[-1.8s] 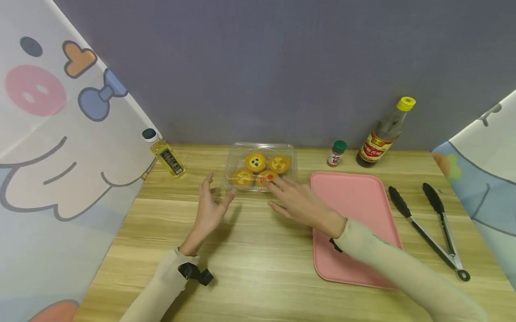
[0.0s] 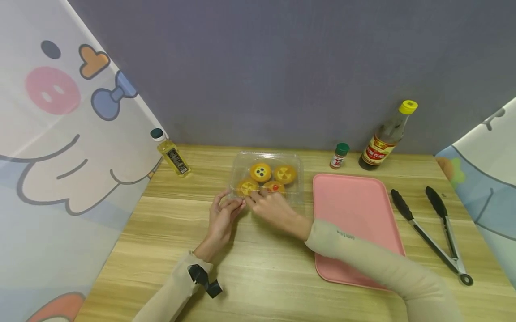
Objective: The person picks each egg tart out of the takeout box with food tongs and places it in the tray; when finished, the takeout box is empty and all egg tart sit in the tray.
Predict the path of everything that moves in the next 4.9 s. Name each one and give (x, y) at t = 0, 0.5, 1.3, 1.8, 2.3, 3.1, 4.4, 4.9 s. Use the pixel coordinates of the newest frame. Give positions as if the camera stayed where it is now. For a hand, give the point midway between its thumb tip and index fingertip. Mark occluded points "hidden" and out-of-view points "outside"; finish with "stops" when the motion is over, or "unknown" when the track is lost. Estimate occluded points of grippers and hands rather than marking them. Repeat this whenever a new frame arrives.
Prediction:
egg tart with yellow fruit: (248, 188) (249, 193) (248, 194) (248, 194) (248, 194) (248, 194) (248, 198) (248, 203)
egg tart with red fruit: (273, 188) (275, 194) (276, 193) (276, 193) (276, 193) hidden (274, 199) (274, 204)
egg tart with blueberries: (260, 173) (261, 177) (261, 176) (261, 176) (261, 176) (261, 176) (260, 180) (260, 183)
left hand: (232, 198) (231, 203) (229, 201) (229, 201) (230, 204) (227, 205) (230, 174) (231, 179)
right hand: (250, 200) (251, 208) (248, 207) (250, 207) (249, 205) (250, 189) (306, 159) (308, 157)

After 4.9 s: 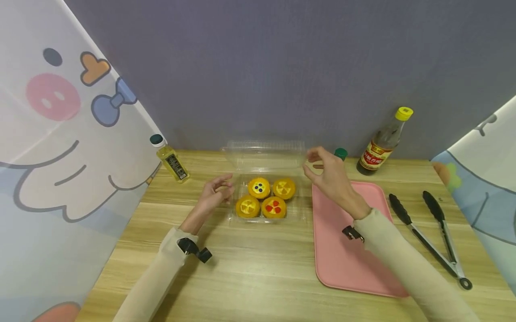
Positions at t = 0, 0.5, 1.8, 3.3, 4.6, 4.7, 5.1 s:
clear plastic takeout box: (265, 189) (265, 197) (269, 206) stops
egg tart with yellow fruit: (248, 207) (245, 220) (246, 231) stops
egg tart with red fruit: (273, 208) (272, 223) (274, 235) stops
egg tart with blueberries: (259, 188) (258, 200) (260, 209) stops
egg tart with yellow fruit: (284, 189) (284, 201) (286, 212) stops
left hand: (230, 183) (227, 195) (229, 202) (230, 197) stops
right hand: (307, 162) (304, 172) (306, 184) (352, 198) (450, 236) (448, 235) (445, 233)

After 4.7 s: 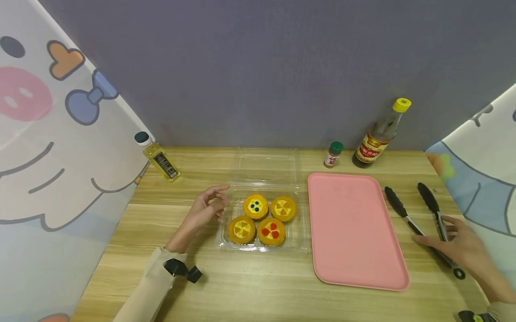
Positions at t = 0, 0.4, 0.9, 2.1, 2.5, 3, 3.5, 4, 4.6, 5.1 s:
black-tipped metal tongs: (427, 229) (426, 228) (428, 227) (361, 208) (334, 205) (307, 206) (282, 207) (272, 205) stops
right hand: (444, 228) (440, 225) (443, 223) (365, 214) (339, 210) (307, 210) (285, 211) (273, 207) (271, 210) (272, 212)

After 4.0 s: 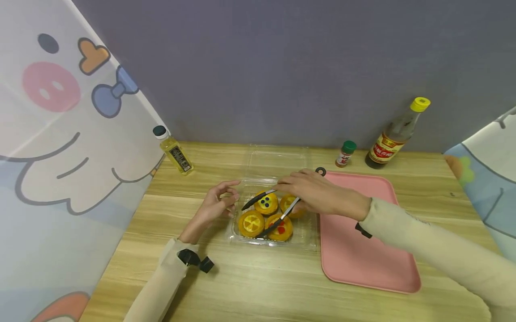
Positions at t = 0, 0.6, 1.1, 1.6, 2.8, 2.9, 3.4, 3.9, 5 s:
black-tipped metal tongs: (282, 201) (281, 203) (283, 203) (286, 204) (348, 189) (355, 187) (378, 182) stops
egg tart with yellow fruit: (251, 224) (251, 224) (251, 224) (251, 221) (303, 191) (308, 189) (333, 181) (337, 184) (333, 183)
right hand: (283, 203) (281, 206) (282, 208) (286, 209) (351, 192) (359, 191) (385, 185) stops

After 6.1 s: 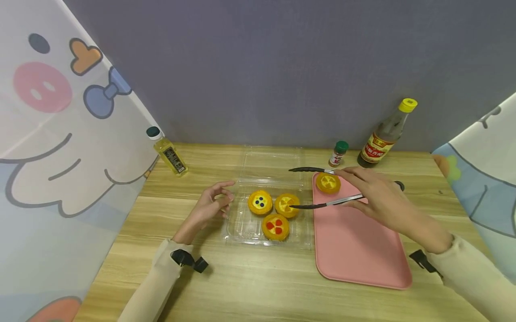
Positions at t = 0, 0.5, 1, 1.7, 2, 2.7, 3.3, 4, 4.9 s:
black-tipped metal tongs: (339, 186) (322, 195) (313, 198) (302, 201) (301, 201) (302, 202) (311, 200) (346, 191) (399, 185)
egg tart with red fruit: (276, 227) (276, 227) (276, 227) (275, 227) (274, 226) (271, 226) (277, 218) (304, 201) (354, 186)
right hand: (343, 190) (330, 198) (318, 203) (305, 204) (303, 205) (303, 208) (319, 200) (354, 194) (407, 189)

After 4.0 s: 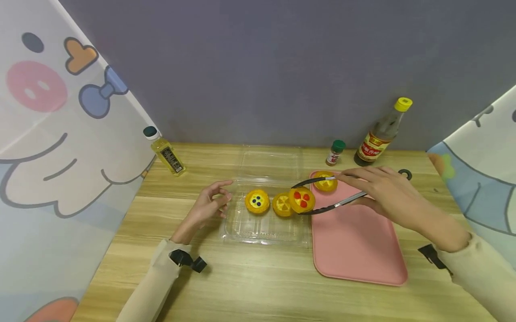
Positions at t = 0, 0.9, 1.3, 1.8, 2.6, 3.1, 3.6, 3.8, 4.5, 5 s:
black-tipped metal tongs: (343, 190) (395, 183) (403, 184) (402, 185) (398, 186) (381, 181) (345, 183) (332, 185) (298, 199) (292, 200)
egg tart with red fruit: (302, 199) (350, 184) (360, 184) stops
right hand: (351, 193) (403, 187) (412, 188) (409, 190) (405, 190) (388, 185) (352, 188) (336, 190) (297, 204) (291, 204)

